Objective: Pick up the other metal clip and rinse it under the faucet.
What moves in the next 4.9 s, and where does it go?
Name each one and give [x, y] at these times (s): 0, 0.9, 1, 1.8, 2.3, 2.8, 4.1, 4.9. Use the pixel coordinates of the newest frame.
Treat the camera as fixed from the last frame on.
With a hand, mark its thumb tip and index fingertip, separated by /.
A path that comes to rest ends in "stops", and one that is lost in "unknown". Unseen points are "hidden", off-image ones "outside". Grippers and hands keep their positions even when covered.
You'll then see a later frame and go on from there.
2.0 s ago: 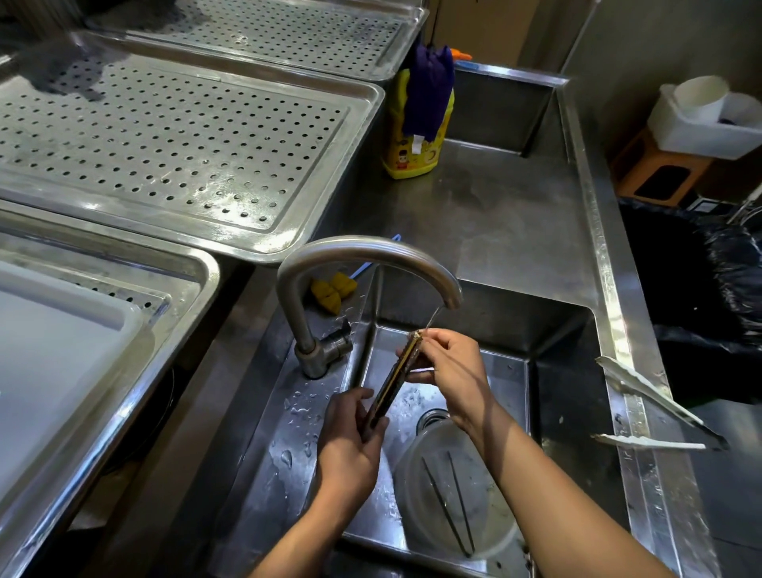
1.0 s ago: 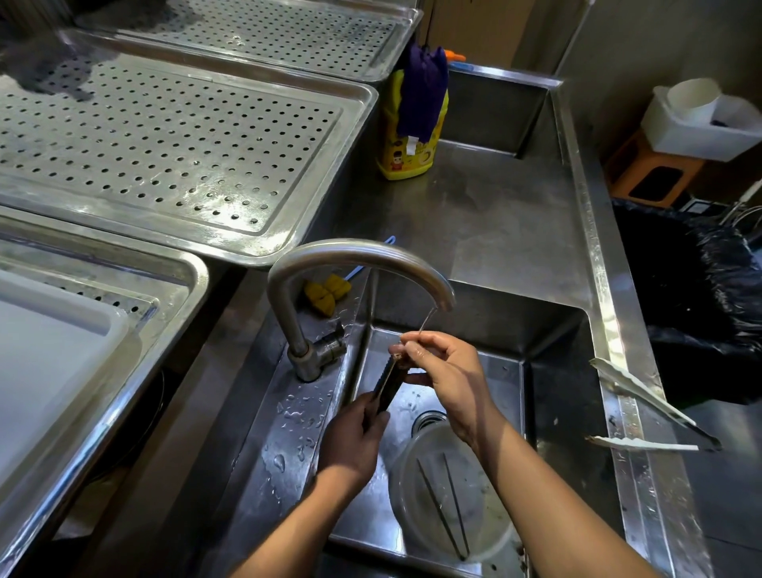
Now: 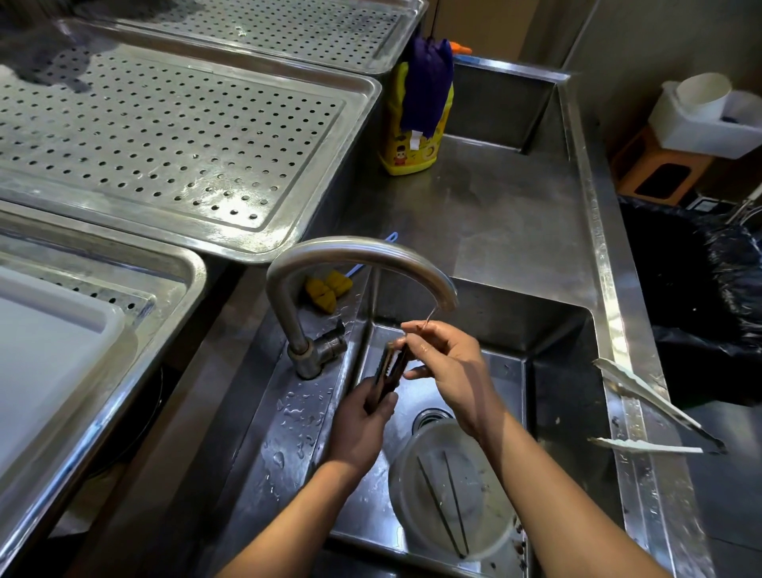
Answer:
metal tongs: [381, 387] [390, 374] [387, 379] [399, 379] [401, 387] [401, 383] [390, 376] [379, 384]
left hand: [394, 393]/[398, 386] [405, 378]/[399, 391] [403, 381]/[391, 396] [404, 366]/[409, 401] [388, 339]/[435, 362] [416, 366]/[416, 362] [390, 391]/[404, 379] [379, 398]/[387, 397]
right hand: [412, 335]/[401, 329] [425, 315]/[415, 318] [421, 330]/[413, 323] [421, 319]/[397, 345] [408, 354]/[409, 365] [432, 349]/[425, 349] [412, 353]/[409, 329] [413, 341]/[400, 344]

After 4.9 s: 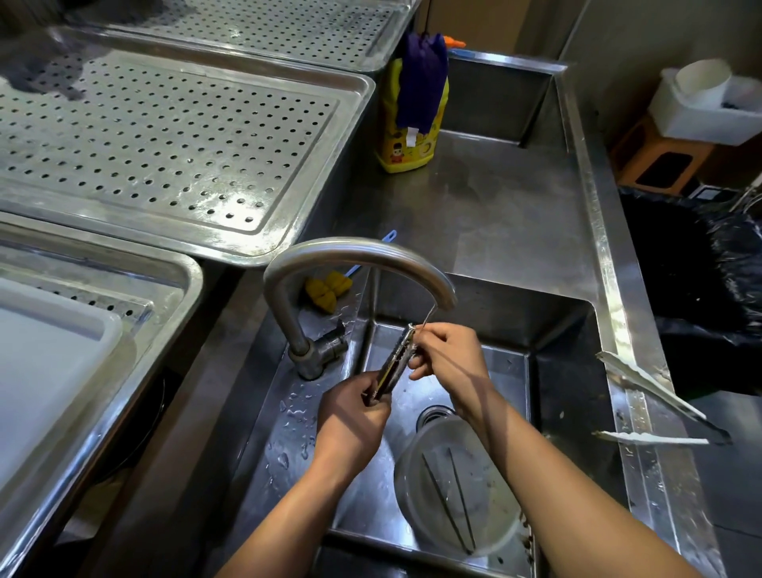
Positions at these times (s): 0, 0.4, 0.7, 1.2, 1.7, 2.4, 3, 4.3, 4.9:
metal tongs: [381, 384] [374, 395] [375, 399] [371, 393] [372, 386] [369, 384] [373, 388] [400, 385] [427, 400]
left hand: [381, 397]/[389, 396] [369, 405]/[374, 410] [370, 406]/[377, 418] [371, 397]/[373, 402] [376, 389]/[381, 391] [372, 396]/[368, 404] [384, 401]/[382, 403] [388, 324]/[432, 364] [417, 316]/[439, 314]
right hand: [414, 339]/[401, 343] [412, 350]/[408, 367] [419, 355]/[424, 370] [416, 347]/[409, 357] [414, 349]/[402, 340] [405, 353]/[392, 355] [410, 350]/[403, 355] [396, 360]/[399, 355] [418, 374]/[415, 355]

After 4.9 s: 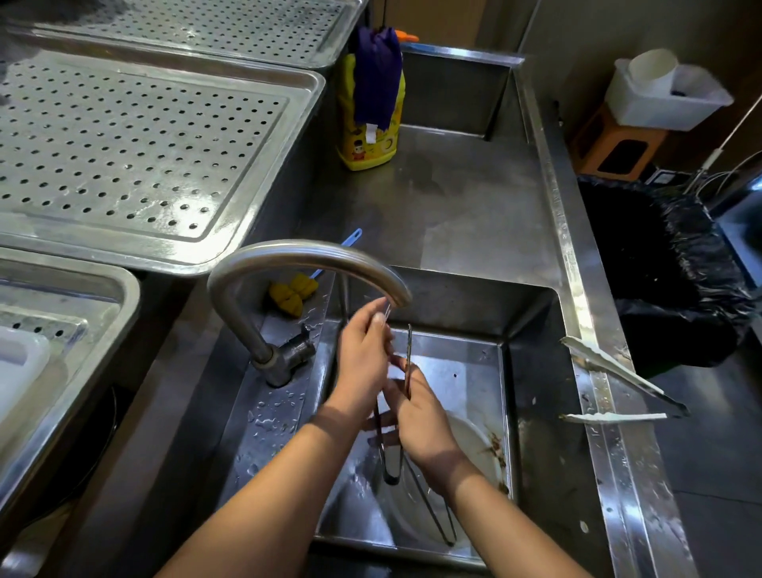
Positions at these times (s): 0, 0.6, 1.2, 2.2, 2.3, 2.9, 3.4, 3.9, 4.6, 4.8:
metal tongs: [394, 399] [380, 352] [362, 319] [378, 296] [380, 303] [369, 366] [366, 351] [370, 360] [397, 382] [436, 470]
left hand: [381, 315]/[402, 311] [363, 289]/[370, 291] [298, 428]/[298, 398] [296, 439]/[299, 401] stops
right hand: [384, 374]/[381, 354] [367, 344]/[370, 336] [367, 290]/[343, 326] [374, 283]/[348, 294] [386, 285]/[352, 300] [349, 369]/[353, 349] [348, 369]/[355, 348] [349, 388]/[357, 358] [381, 346]/[382, 366] [410, 450]/[424, 459]

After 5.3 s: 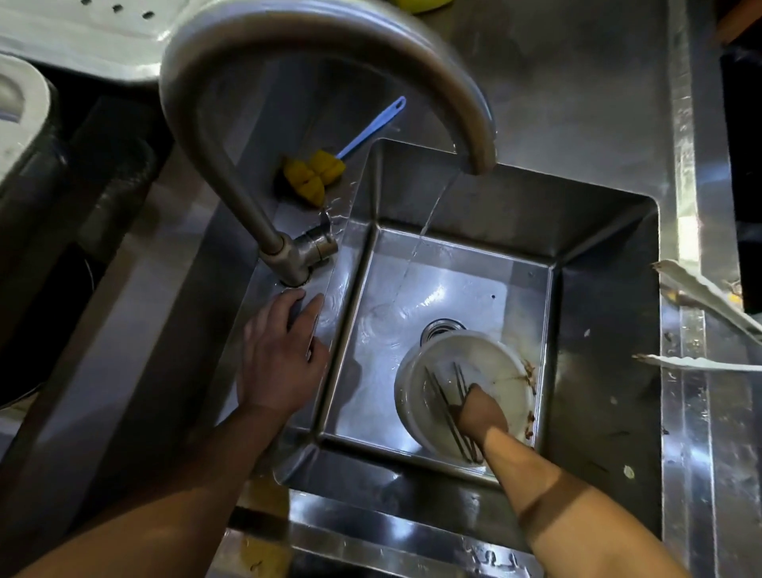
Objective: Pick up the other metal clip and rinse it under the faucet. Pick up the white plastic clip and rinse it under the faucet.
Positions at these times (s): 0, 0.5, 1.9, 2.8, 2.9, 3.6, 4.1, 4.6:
white plastic tongs: [712, 331] [712, 331] [689, 321] [422, 399] [400, 404] [369, 321] [371, 287] [381, 288]
left hand: [312, 343]/[316, 298] [312, 345]/[314, 301] [331, 372]/[314, 310] [403, 464]/[418, 381] [386, 467]/[399, 386] [380, 356]/[359, 282] [377, 325]/[348, 247] [391, 327]/[368, 254]
right hand: [452, 405]/[468, 401] [479, 380]/[491, 365] [657, 348]/[712, 318] [469, 350]/[457, 349] [476, 318]/[447, 333] [421, 223]/[404, 236] [406, 223]/[401, 219] [423, 206]/[414, 206]

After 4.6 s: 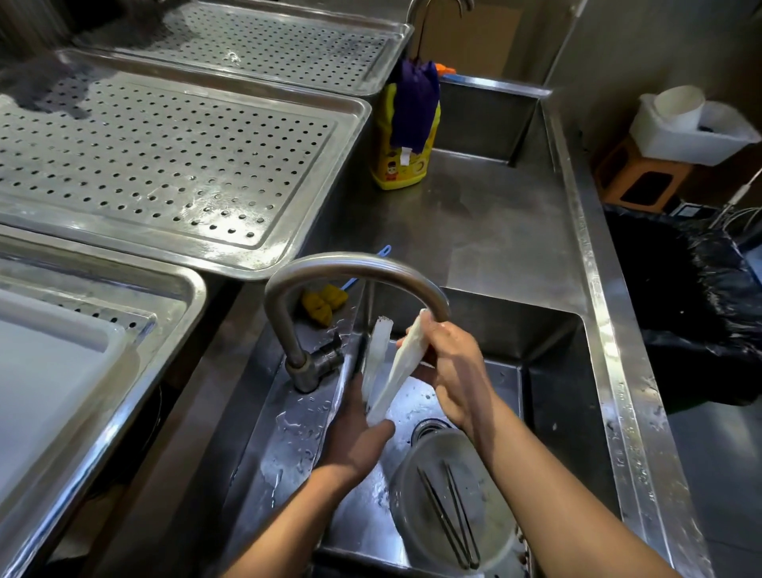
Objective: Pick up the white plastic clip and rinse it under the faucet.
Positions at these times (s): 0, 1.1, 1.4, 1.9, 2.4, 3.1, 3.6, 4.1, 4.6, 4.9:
white plastic tongs: [382, 393] [381, 397] [384, 395] [398, 390] [400, 387] [434, 374] [444, 396] [444, 417] [455, 412] [462, 409]
left hand: [390, 425]/[370, 366] [394, 425]/[373, 369] [396, 426]/[388, 370] [409, 434]/[420, 385] [421, 425]/[437, 402] [423, 366]/[426, 362] [395, 343]/[404, 364] [394, 368]/[405, 370] [405, 367]/[413, 364] [411, 379]/[418, 362]
right hand: [410, 334]/[404, 333] [411, 332]/[405, 344] [417, 336]/[403, 336] [391, 357]/[396, 354] [426, 381]/[434, 378] [436, 387]/[434, 388] [449, 406]/[441, 411] [447, 427]/[446, 435] [462, 413]/[463, 422] [468, 414]/[469, 421]

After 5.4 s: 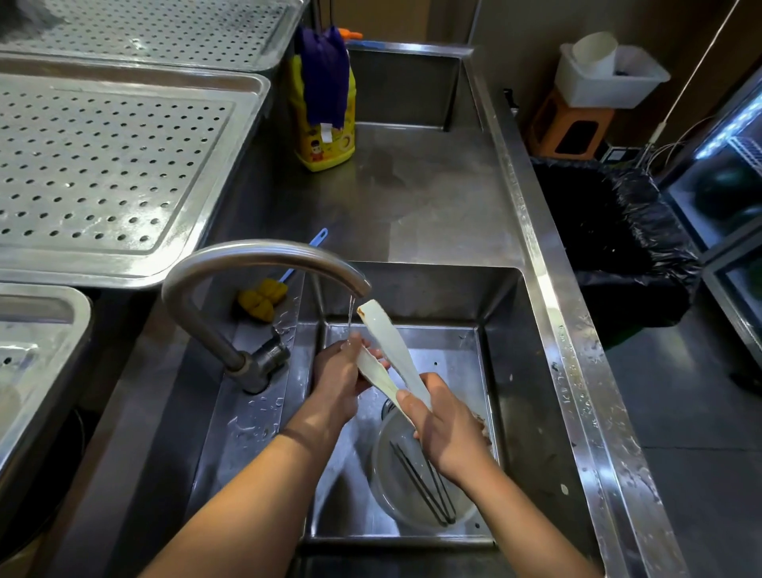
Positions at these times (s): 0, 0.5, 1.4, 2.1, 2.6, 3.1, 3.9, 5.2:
white plastic tongs: [404, 384] [384, 361] [380, 368] [319, 405] [327, 411] [327, 412] [330, 404] [314, 398]
left hand: [364, 339]/[373, 343] [388, 368]/[397, 355] [393, 370]/[384, 350] [320, 442]/[327, 397] [317, 445]/[320, 382] [318, 450]/[323, 395] [320, 431]/[326, 378] [326, 392]/[344, 395]
right hand: [402, 386]/[408, 389] [379, 351]/[375, 355] [376, 367]/[363, 370] [344, 355]/[344, 357] [341, 342]/[347, 350] [340, 330]/[340, 340] [352, 325]/[348, 333] [353, 310]/[343, 334]

